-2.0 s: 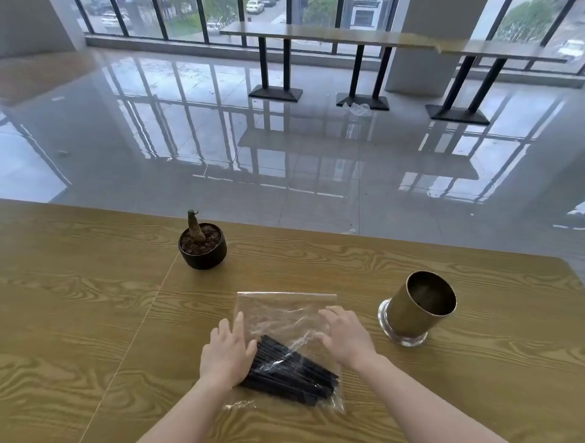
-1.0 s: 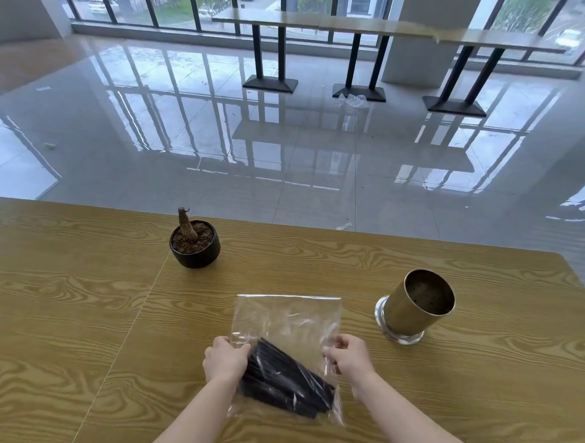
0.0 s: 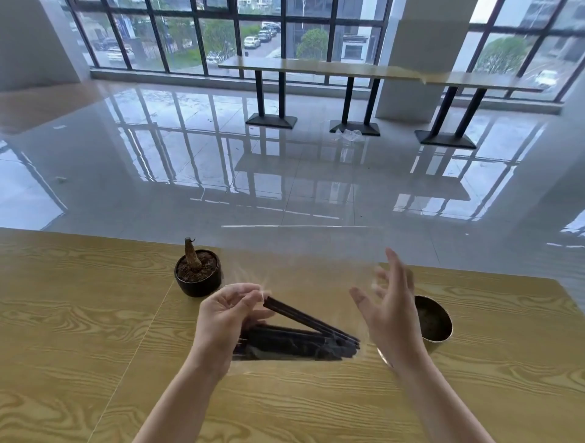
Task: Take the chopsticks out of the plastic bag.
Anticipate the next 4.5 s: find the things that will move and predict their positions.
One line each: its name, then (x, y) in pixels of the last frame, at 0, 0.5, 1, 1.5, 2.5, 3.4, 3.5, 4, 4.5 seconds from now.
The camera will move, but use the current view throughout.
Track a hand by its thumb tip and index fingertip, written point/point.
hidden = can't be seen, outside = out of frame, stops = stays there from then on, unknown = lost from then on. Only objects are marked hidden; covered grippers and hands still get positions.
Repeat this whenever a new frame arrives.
clear plastic bag: (300, 294) (328, 306) (328, 315) (317, 289) (322, 290) (340, 286) (346, 284) (346, 303) (334, 283)
bundle of black chopsticks: (294, 340) (307, 359) (313, 367) (300, 339) (311, 336) (308, 348) (332, 342) (347, 354) (318, 328)
left hand: (257, 294)/(258, 288) (294, 300)/(304, 300) (282, 301)/(299, 278) (285, 278)/(283, 282) (271, 272)/(276, 262) (264, 253)/(243, 235) (297, 258)/(284, 251) (302, 254)/(309, 267) (278, 257)/(283, 262)
right hand: (350, 288)/(382, 248) (295, 301)/(288, 277) (330, 247)/(327, 247) (322, 304)/(332, 252) (387, 252)/(386, 244) (369, 231)/(365, 233) (352, 239)/(352, 241) (393, 235)/(389, 220) (407, 221)/(393, 208)

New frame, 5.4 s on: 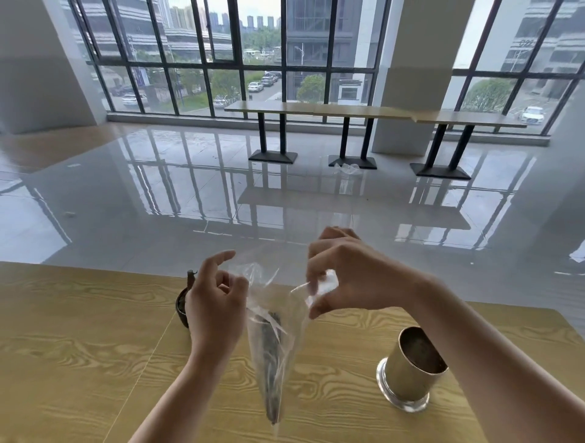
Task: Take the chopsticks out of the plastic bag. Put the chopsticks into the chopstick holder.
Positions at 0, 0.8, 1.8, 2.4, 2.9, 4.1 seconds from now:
clear plastic bag: (277, 324) (322, 298) (316, 216) (307, 252) (285, 248) (306, 240)
bundle of black chopsticks: (271, 367) (323, 376) (325, 301) (377, 265) (328, 281) (327, 283)
left hand: (237, 279)/(236, 254) (297, 315)/(284, 276) (293, 308)/(298, 293) (279, 273)/(280, 256) (297, 272)/(309, 262) (303, 270)/(304, 253)
right hand: (303, 315)/(302, 285) (334, 226)/(338, 220) (444, 224)/(415, 225) (386, 223)/(388, 218) (368, 210)/(370, 205) (376, 206)/(381, 193)

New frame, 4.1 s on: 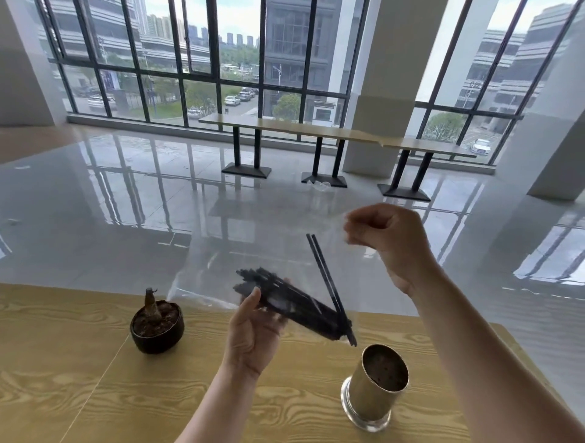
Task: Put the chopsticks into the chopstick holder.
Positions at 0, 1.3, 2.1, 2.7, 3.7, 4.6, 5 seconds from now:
clear plastic bag: (274, 260) (302, 253) (314, 245) (354, 269) (495, 343) (483, 338) (463, 323)
bundle of black chopsticks: (294, 304) (313, 293) (316, 296) (349, 327) (525, 429) (493, 406) (473, 388)
left hand: (270, 290)/(273, 272) (274, 285)/(279, 267) (289, 283)/(283, 263) (339, 295)/(337, 290) (491, 384)/(480, 371) (463, 372)/(467, 372) (457, 367)/(462, 366)
right hand: (343, 229)/(347, 217) (334, 246)/(337, 241) (354, 248)/(353, 241) (428, 350)/(415, 341) outside outside (584, 360)/(571, 357)

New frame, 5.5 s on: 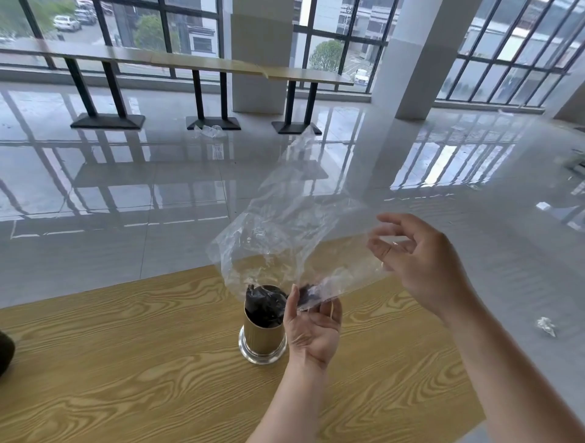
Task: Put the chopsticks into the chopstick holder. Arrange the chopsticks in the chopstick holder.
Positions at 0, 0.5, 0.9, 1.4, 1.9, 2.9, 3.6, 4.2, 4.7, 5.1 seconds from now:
clear plastic bag: (297, 233) (302, 230) (310, 226) (338, 215) (399, 207) (199, 263) (72, 431) outside (57, 441) (57, 441)
left hand: (306, 284)/(320, 284) (302, 284)/(320, 286) (309, 293)/(320, 295) (331, 288)/(335, 290) (360, 276)/(358, 274) (130, 337)/(122, 314) outside outside outside outside/(131, 414)
right hand: (367, 239)/(373, 216) (379, 243)/(370, 240) (388, 238)/(383, 232) (425, 231)/(429, 224) (512, 237)/(514, 235) (279, 287)/(279, 286) (153, 421)/(161, 419) outside/(161, 442) outside/(157, 410) (189, 407)/(202, 384)

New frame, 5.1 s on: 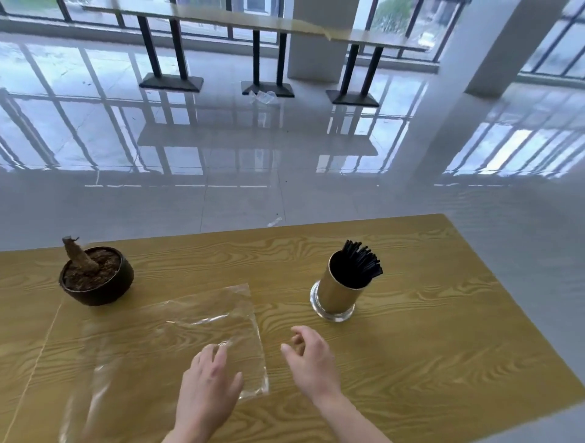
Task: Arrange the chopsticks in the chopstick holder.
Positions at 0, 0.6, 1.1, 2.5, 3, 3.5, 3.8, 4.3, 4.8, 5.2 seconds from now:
bundle of black chopsticks: (355, 265) (355, 265) (354, 260) (354, 257) (355, 256) (359, 253) (374, 248) stops
pair of black chopsticks: hidden hidden hidden hidden hidden (361, 228) (386, 193) (341, 225) (360, 232) (374, 238)
left hand: (242, 371)/(231, 339) (344, 264)/(326, 239) (344, 253)/(358, 245) (344, 261)/(341, 250) (347, 260)/(341, 251) (350, 260)/(337, 242) (344, 238)/(342, 251) (344, 216)/(349, 225) (363, 235)/(362, 236) (343, 246)/(337, 239)
right hand: (282, 343)/(290, 326) (366, 268)/(382, 247) (346, 249)/(354, 246) (353, 238)/(349, 234) (347, 238)/(344, 235) (367, 211)/(367, 212) (429, 175)/(426, 174) (387, 247)/(383, 246) (360, 223)/(355, 216) (376, 224)/(377, 224)

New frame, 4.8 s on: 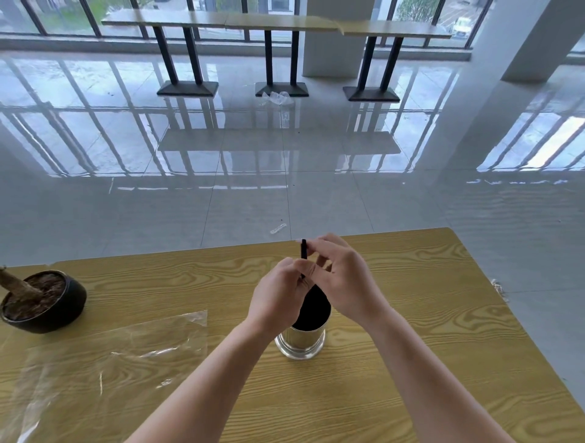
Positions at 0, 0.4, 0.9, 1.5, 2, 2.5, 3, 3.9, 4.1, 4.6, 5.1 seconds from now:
bundle of black chopsticks: (312, 306) (312, 306) (312, 306) (294, 296) (300, 300) (300, 302) (305, 296) stops
pair of black chopsticks: (304, 267) (322, 275) hidden hidden hidden hidden hidden hidden hidden hidden hidden
pair of black chopsticks: hidden hidden hidden hidden hidden hidden (297, 258) (283, 257) (275, 251) (327, 272) hidden
left hand: (312, 270)/(314, 269) (289, 281)/(283, 273) (294, 286)/(282, 275) (292, 287)/(290, 288) (289, 289)/(289, 285) (292, 286)/(294, 286) (291, 289)/(291, 285) (282, 248)/(296, 251) (288, 258)/(293, 265) (321, 296)/(318, 292) (289, 290)/(278, 266)
right hand: (297, 259)/(297, 248) (325, 257)/(327, 256) (307, 287)/(309, 279) (292, 282)/(289, 261) (290, 276)/(289, 275) (283, 276)/(280, 277) (304, 232)/(301, 227) (330, 294)/(330, 284) (317, 296)/(319, 282) (322, 275)/(324, 273) (308, 291)/(311, 277)

